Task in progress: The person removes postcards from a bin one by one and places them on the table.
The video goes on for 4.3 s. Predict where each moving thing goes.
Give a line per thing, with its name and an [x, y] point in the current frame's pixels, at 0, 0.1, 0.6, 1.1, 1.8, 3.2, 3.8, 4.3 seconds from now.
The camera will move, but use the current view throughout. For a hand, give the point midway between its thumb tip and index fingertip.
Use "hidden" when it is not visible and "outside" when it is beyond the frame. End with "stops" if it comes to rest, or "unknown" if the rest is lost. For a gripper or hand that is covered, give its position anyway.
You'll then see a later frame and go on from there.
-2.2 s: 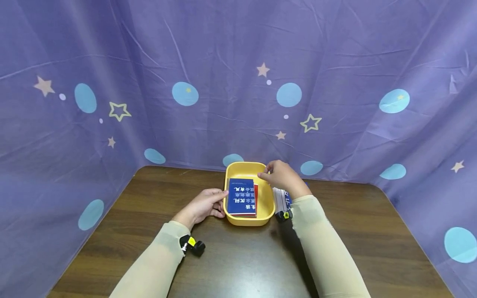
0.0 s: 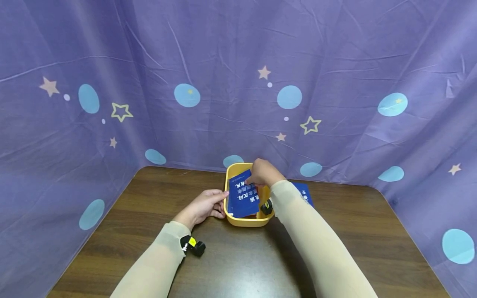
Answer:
blue postcard with dense white and pale text: [244, 193] [244, 191] [249, 183] [274, 176] [307, 187] [306, 198] stops
right hand: [244, 182] [244, 181] [248, 172] [272, 166] [305, 180] [307, 192] [305, 188] [281, 177]

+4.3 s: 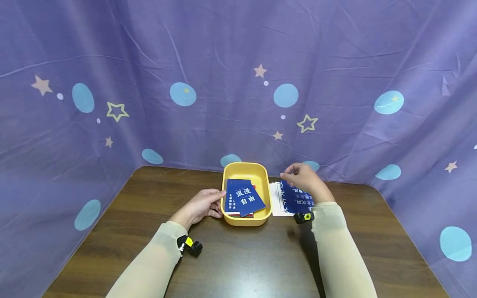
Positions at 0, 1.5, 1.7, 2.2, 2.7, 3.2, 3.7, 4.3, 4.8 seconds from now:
blue postcard reading 浪漫自由: [246, 197] [245, 198] [244, 198] [245, 190] [247, 186] [261, 181] [282, 177] [304, 185] [306, 192]
right hand: [278, 176] [236, 187] [238, 188] [241, 179] [243, 175] [258, 170] [281, 168] [303, 178] [305, 188]

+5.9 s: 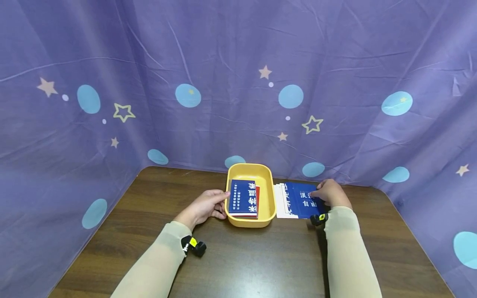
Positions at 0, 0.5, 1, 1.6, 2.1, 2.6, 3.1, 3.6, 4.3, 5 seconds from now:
blue postcard reading 保持温柔: [243, 196] [243, 196] [243, 196] [243, 196] [243, 196] [246, 190] [260, 183] [291, 176] [312, 181] [314, 195]
right hand: [310, 194] [302, 182] [282, 170] [244, 178] [240, 191] [245, 181] [257, 175] [288, 168] [309, 177] [312, 192]

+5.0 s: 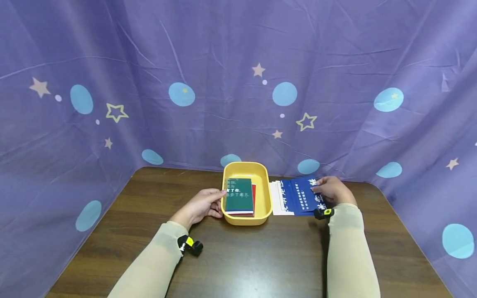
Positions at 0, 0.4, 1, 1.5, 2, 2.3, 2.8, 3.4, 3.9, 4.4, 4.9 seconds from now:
green postcard with white text: [239, 195] [239, 195] [239, 195] [239, 195] [239, 195] [239, 195] [239, 195] [239, 195] [236, 195] [240, 186] [259, 177]
right hand: [308, 190] [309, 194] [308, 187] [292, 179] [273, 175] [263, 176] [241, 177] [237, 183] [236, 189] [244, 177] [261, 170]

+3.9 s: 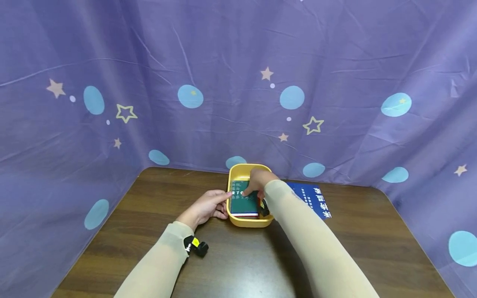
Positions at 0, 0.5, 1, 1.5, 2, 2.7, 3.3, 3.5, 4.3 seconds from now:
green postcard with white text: [244, 197] [249, 188] [266, 180] [279, 177] [297, 173] [318, 192] [316, 199] stops
right hand: [242, 190] [249, 179] [267, 173] [278, 171] [298, 164] [319, 182] [318, 194] stops

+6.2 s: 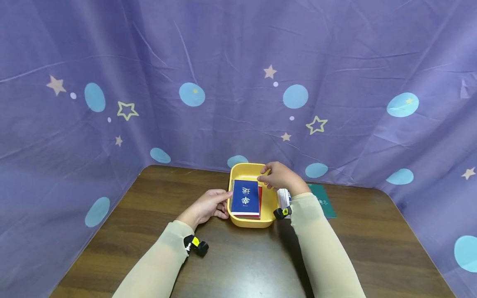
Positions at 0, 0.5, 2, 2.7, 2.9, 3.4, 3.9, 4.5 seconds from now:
blue postcard reading 幸运: [245, 196] [245, 196] [253, 187] [281, 179] [288, 178] [306, 179] [325, 189] [323, 198]
right hand: [255, 178] [246, 180] [256, 177] [283, 169] [289, 167] [309, 166] [325, 179] [323, 189]

